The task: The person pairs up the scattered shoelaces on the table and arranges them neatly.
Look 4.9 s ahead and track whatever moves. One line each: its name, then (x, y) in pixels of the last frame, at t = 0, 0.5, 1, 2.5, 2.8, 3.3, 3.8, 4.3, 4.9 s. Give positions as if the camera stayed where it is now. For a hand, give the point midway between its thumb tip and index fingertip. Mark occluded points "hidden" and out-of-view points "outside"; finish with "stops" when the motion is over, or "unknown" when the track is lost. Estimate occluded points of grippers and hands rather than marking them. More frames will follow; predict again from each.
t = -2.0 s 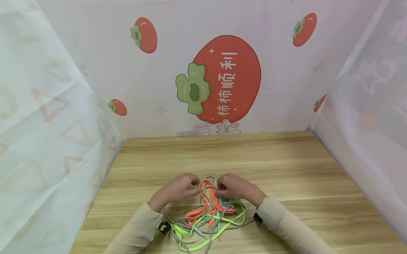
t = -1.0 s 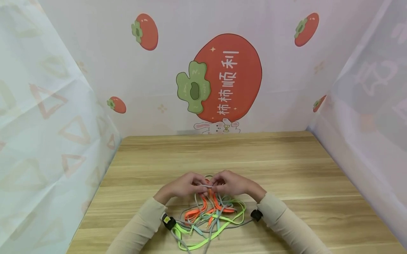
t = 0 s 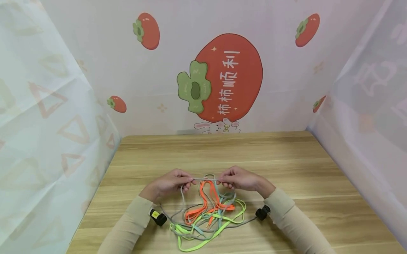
gray shoelace: (206, 179) (207, 178) (208, 176) (216, 176) (218, 177) (221, 180) (222, 178) (220, 178) (219, 174)
left hand: (191, 183) (184, 183) (177, 183) (164, 182) (162, 183) (159, 182) (154, 183) (142, 184) (126, 182)
right hand: (216, 182) (224, 180) (235, 178) (264, 178) (272, 180) (285, 184) (293, 180) (299, 178) (304, 173)

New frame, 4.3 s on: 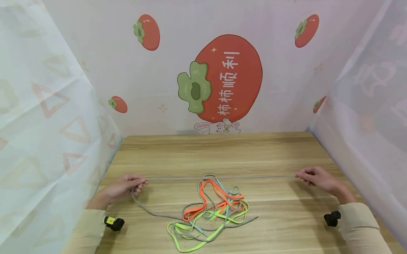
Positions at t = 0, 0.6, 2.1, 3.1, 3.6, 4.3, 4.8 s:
gray shoelace: (220, 178) (219, 174) (221, 167) stops
left hand: (142, 184) (127, 181) (113, 173) (121, 173) (123, 175) (123, 175) (124, 166)
right hand: (299, 178) (304, 174) (325, 163) (323, 164) (321, 165) (320, 165) (313, 160)

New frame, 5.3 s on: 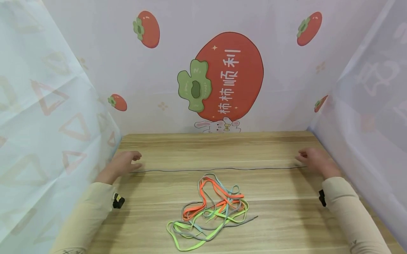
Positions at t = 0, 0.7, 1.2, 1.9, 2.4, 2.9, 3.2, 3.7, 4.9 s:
gray shoelace: (232, 225) (232, 225) (232, 225) (232, 225) (232, 225) (232, 225) (232, 225) (212, 196) (212, 194)
left hand: (138, 161) (162, 162) (181, 166) (201, 176) (202, 183) (203, 190) (204, 189) (206, 194) (209, 198)
right hand: (296, 155) (264, 156) (241, 161) (217, 173) (210, 187) (213, 204) (214, 206) (215, 205) (214, 194)

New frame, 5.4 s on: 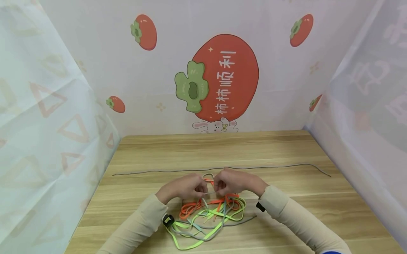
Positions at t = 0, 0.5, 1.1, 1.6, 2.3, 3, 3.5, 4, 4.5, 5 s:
gray shoelace: (211, 193) (209, 193) (209, 191) (208, 191) (207, 189) (206, 188) (206, 186) (206, 185) (206, 183) (206, 181)
light blue shoelace: (225, 205) (230, 199) (233, 198) (239, 199) (214, 197) stops
left hand: (202, 197) (193, 200) (180, 201) (171, 201) (157, 199) (148, 196) (141, 194) (135, 192) (128, 190) (120, 188)
right hand: (215, 194) (221, 193) (231, 190) (240, 189) (250, 187) (259, 187) (265, 186) (271, 186) (277, 183) (286, 182)

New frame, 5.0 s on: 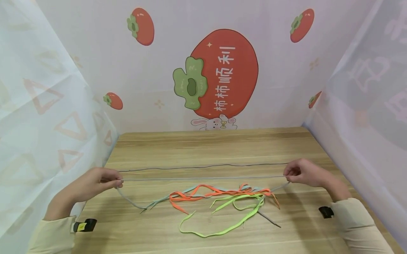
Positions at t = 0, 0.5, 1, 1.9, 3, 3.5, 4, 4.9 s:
gray shoelace: (205, 178) (205, 177) (207, 175) (216, 176) (217, 173) (218, 170) (217, 170) (215, 171)
left hand: (118, 185) (112, 183) (108, 180) (108, 182) (110, 179) (114, 175) (115, 177) (138, 170)
right hand: (284, 179) (290, 178) (302, 175) (321, 172) (317, 170) (313, 168) (309, 167) (278, 162)

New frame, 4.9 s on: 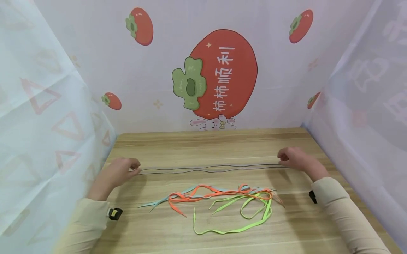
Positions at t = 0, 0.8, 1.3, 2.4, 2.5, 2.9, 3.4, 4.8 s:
light blue shoelace: (209, 194) (209, 194) (209, 194) (210, 187) (210, 186) (209, 184) stops
left hand: (137, 171) (188, 179) (201, 185) (207, 192) (206, 191) (196, 187) (184, 188) (160, 188)
right hand: (277, 162) (233, 179) (218, 190) (210, 190) (210, 189) (214, 185) (224, 186) (246, 185)

